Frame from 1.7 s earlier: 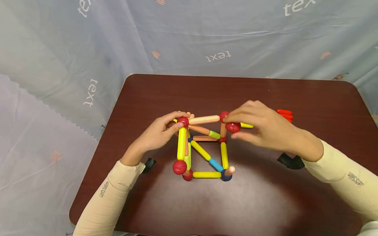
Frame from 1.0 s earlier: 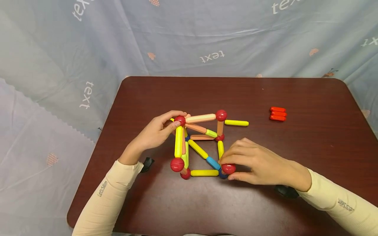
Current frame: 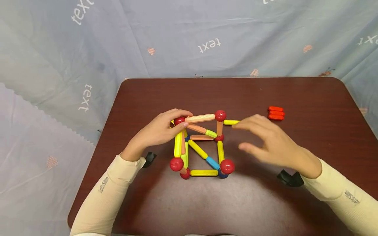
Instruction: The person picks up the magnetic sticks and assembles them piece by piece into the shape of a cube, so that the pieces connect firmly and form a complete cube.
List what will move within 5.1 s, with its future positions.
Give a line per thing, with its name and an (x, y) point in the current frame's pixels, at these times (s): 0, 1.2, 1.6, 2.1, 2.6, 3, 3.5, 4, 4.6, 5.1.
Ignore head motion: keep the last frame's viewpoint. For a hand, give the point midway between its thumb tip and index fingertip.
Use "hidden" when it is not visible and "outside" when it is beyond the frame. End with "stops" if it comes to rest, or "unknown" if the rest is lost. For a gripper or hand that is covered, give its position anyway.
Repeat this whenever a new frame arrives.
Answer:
long yellow magnetic stick: (233, 123) (230, 141) (225, 140) (223, 137) (223, 141) stops
long yellow magnetic stick: (171, 120) (171, 120) (171, 120) (171, 120) (171, 120) (171, 120) (171, 120) (172, 117) (153, 108) (201, 158)
left hand: (183, 122) (186, 119) (186, 119) (185, 119) (185, 120) (175, 109) (162, 116) (162, 119) (146, 114) (186, 157)
right hand: (224, 138) (222, 144) (216, 141) stops

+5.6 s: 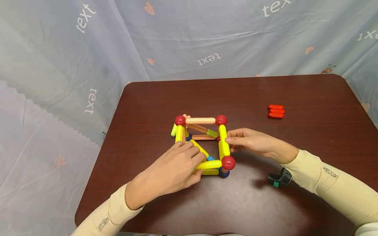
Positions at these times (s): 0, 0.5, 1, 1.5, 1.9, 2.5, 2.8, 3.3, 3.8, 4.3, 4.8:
long yellow magnetic stick: (224, 141) (224, 141) (223, 141) (223, 141) (223, 141) (228, 136) stops
long yellow magnetic stick: (207, 165) (204, 164) (203, 163) (200, 161) (206, 156) stops
long pale green magnetic stick: (174, 130) (174, 130) (174, 130) (174, 130) (174, 130) (174, 130) (174, 130) (175, 128) (176, 127) (176, 125) (167, 118)
left hand: (192, 166) (192, 165) (191, 163) (188, 154) (173, 119) (176, 117) (168, 117) (181, 120) (182, 114) (167, 125) (157, 122)
right hand: (216, 143) (215, 143) (214, 143) (214, 144) (214, 143) (219, 139) (218, 138) (218, 139) (220, 139) (221, 136) (219, 119)

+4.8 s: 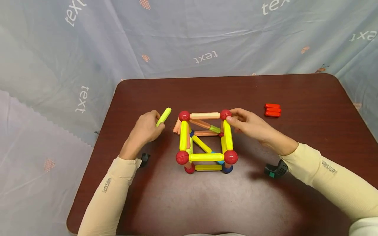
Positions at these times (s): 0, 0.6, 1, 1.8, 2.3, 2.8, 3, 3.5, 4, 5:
long pale green magnetic stick: (164, 117) (202, 123) (212, 125) (212, 127) (212, 127) (211, 127) (211, 128) (211, 128) (211, 128) hidden
short red magnetic stick: (272, 106) (272, 106) (272, 106) (272, 106) (272, 106) (272, 106) (272, 106) (271, 106) (271, 106) (202, 142)
left hand: (153, 121) (188, 130) (196, 134) (200, 134) (199, 134) (199, 135) (194, 123) (179, 115) stops
right hand: (217, 118) (215, 115) (215, 115) (216, 116) (218, 115) (216, 115) (216, 115) (242, 111) (263, 115) (196, 144)

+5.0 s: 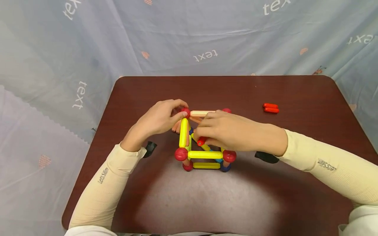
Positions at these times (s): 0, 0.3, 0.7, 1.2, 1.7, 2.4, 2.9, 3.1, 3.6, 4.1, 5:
short red magnetic stick: (202, 140) (192, 135) (195, 139) (204, 148) (203, 149) (205, 148) (199, 145) (193, 143) (193, 139) (194, 138) (191, 136)
right hand: (195, 143) (186, 140) (195, 140) (203, 150) (201, 151) (201, 152) (194, 149) (189, 147) (187, 144) (187, 142) (187, 140)

